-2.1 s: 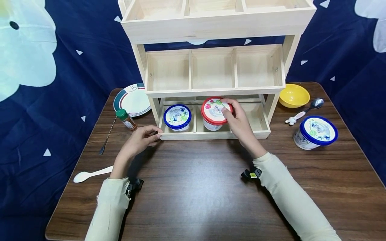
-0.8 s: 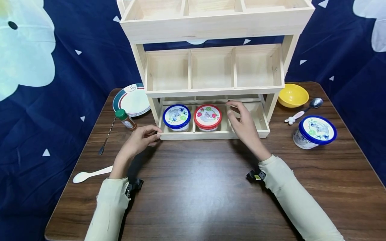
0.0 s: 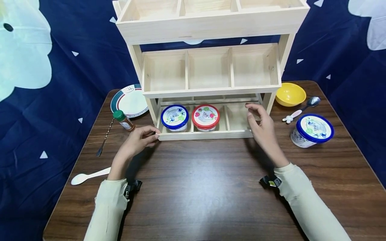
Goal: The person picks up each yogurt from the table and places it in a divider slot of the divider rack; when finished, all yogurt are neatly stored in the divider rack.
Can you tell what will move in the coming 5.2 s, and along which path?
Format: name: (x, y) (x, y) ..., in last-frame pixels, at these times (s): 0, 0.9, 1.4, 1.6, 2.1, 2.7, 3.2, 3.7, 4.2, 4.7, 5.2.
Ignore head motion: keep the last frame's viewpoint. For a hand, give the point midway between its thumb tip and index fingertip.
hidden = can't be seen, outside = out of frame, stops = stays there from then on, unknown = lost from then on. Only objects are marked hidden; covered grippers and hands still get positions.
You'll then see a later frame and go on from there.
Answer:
right hand: (243, 109) (269, 106) (285, 103) (290, 103) (309, 103) (332, 110) (340, 118) (336, 125) (327, 128) (322, 129) (319, 129)

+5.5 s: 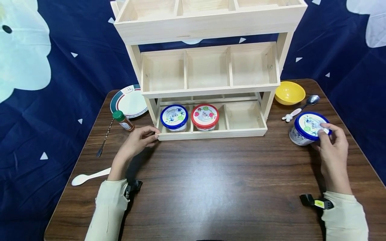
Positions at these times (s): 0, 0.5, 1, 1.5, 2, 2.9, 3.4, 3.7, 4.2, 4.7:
yogurt cup with blue lid: (310, 129) (310, 128) (313, 126) (310, 123) (303, 121) (284, 114) (273, 113) (265, 115) (252, 116) (248, 111)
right hand: (318, 127) (321, 127) (324, 124) (321, 120) (312, 118) (293, 112) (279, 109) (270, 112) (257, 111) (252, 108)

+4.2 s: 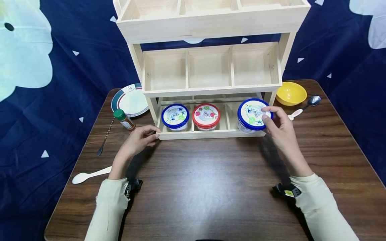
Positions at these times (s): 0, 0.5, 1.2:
yogurt cup with blue lid: (255, 116) (250, 112) (244, 111)
right hand: (258, 111) (253, 108) (248, 105)

